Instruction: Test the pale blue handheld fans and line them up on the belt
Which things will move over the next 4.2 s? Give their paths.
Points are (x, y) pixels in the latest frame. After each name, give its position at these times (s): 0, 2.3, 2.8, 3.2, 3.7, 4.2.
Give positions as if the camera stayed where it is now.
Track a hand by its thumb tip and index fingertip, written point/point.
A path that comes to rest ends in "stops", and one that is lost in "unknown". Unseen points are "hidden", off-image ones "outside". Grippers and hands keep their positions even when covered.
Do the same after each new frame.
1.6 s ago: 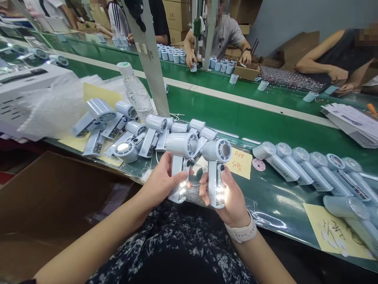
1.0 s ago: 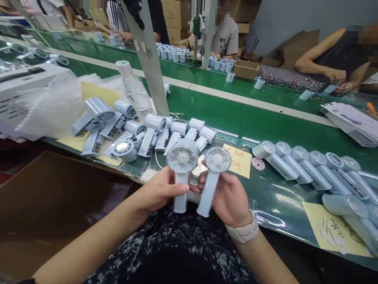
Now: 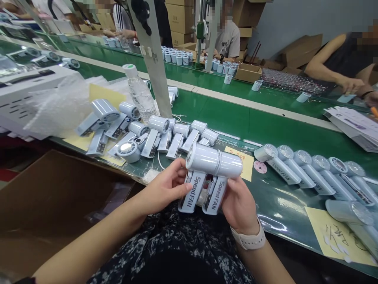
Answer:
pale blue handheld fan: (196, 175) (274, 184) (312, 192) (311, 205) stops
pale blue handheld fan: (221, 180) (294, 183) (348, 201) (343, 215) stops
pale blue handheld fan: (207, 140) (207, 140) (207, 140) (205, 144) (203, 149) (158, 144)
pale blue handheld fan: (194, 134) (194, 134) (194, 134) (199, 135) (205, 136) (181, 138)
white charging cable: (159, 162) (159, 162) (159, 162) (215, 182) (195, 203) (174, 210)
left hand: (197, 187)/(195, 174) (228, 145)/(222, 136) unknown
right hand: (225, 178)/(222, 170) (271, 206)/(291, 172) (296, 193)/(308, 174) (203, 167)/(211, 161) (208, 180)/(210, 178) (184, 192)/(186, 200)

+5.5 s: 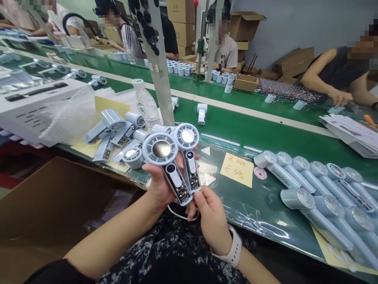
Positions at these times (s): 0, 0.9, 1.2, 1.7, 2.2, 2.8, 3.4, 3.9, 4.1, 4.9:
pale blue handheld fan: (168, 164) (183, 163) (187, 164) (187, 167) (188, 168) (187, 170) (189, 171) (188, 174) (193, 178) (192, 180)
pale blue handheld fan: (189, 152) (223, 168) (220, 170) (219, 173) (217, 177) (216, 177) (219, 177) (222, 180) (227, 182) (228, 189)
white charging cable: (180, 216) (196, 200) stops
left hand: (143, 165)/(180, 170) (193, 184)/(193, 163) (194, 184)/(197, 165) (194, 186)/(197, 170) (196, 182)/(195, 177) (197, 180)/(196, 172) (189, 166)/(194, 172) (188, 176)/(192, 171) (193, 186)/(193, 170) (195, 172)/(207, 184)
right hand: (196, 188)/(194, 207) (219, 183)/(218, 170) (214, 185)/(217, 170) (211, 186)/(216, 172) (214, 187)/(214, 175) (215, 183)/(211, 178) (217, 194)/(214, 178) (219, 197)/(217, 178) (233, 183)/(217, 188) (234, 179)/(216, 183)

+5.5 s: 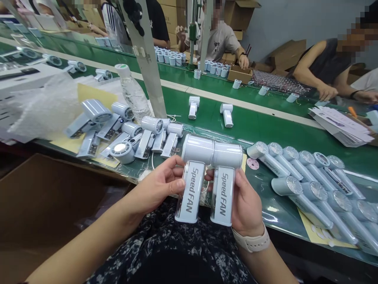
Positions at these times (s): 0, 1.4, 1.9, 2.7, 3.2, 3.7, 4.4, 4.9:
pale blue handheld fan: (194, 174) (140, 152) (186, 152) (214, 152) (234, 144) (234, 146) (235, 150) (235, 150)
pale blue handheld fan: (224, 178) (275, 171) (276, 187) (233, 148) (252, 137) (251, 142) (251, 150) (251, 150)
pale blue handheld fan: (194, 106) (194, 106) (194, 106) (194, 106) (194, 106) (194, 106) (162, 154) (108, 149)
pale blue handheld fan: (227, 114) (227, 114) (227, 114) (227, 114) (227, 114) (212, 121) (174, 139) (155, 142)
white charging cable: hidden (191, 192) (191, 192) (191, 192) (191, 192) (191, 192) (182, 203) (174, 212)
left hand: (191, 181)/(193, 165) (172, 153)/(164, 143) unknown
right hand: (234, 168)/(224, 163) (249, 173)/(253, 166) (250, 189)/(242, 177) (216, 168)/(228, 143) (236, 149)/(246, 133) unknown

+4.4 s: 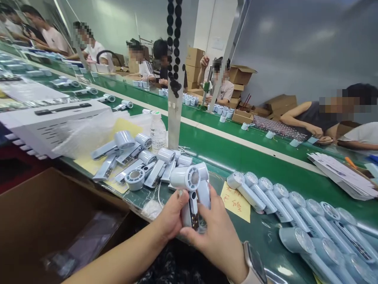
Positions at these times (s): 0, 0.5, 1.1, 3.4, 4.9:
pale blue handheld fan: (189, 192) (163, 186) (164, 186) (171, 196) hidden
pale blue handheld fan: (203, 183) (180, 179) (179, 176) (204, 201) hidden
white charging cable: (185, 245) (176, 256) (167, 257) hidden hidden
left hand: (185, 187)/(198, 186) (145, 184)/(174, 186) (144, 184)/(173, 190) (178, 216)/(182, 202) unknown
right hand: (186, 226)/(190, 203) (187, 220)/(188, 222) (177, 222)/(175, 242) (206, 223)/(201, 200) unknown

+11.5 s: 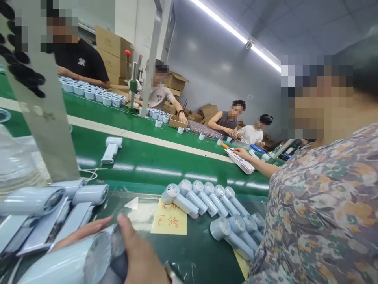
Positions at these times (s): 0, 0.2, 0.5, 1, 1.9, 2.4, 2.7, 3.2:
pale blue handheld fan: (74, 260) (130, 240) (153, 228) (145, 203) hidden hidden (151, 199) (151, 199)
pale blue handheld fan: (117, 248) (155, 231) (168, 214) (162, 195) hidden hidden (169, 197) (169, 197)
pale blue handheld fan: (83, 205) (83, 205) (83, 205) (91, 208) (98, 211) (71, 228) (41, 249) outside
pale blue handheld fan: (112, 149) (112, 149) (112, 149) (112, 149) (112, 149) (114, 160) (101, 213) (18, 263)
white charging cable: hidden (127, 282) (127, 282) (127, 282) hidden hidden hidden outside
right hand: outside/(119, 217) (132, 278)/(156, 205) (157, 243)/(169, 197) (146, 213)/(157, 191) unknown

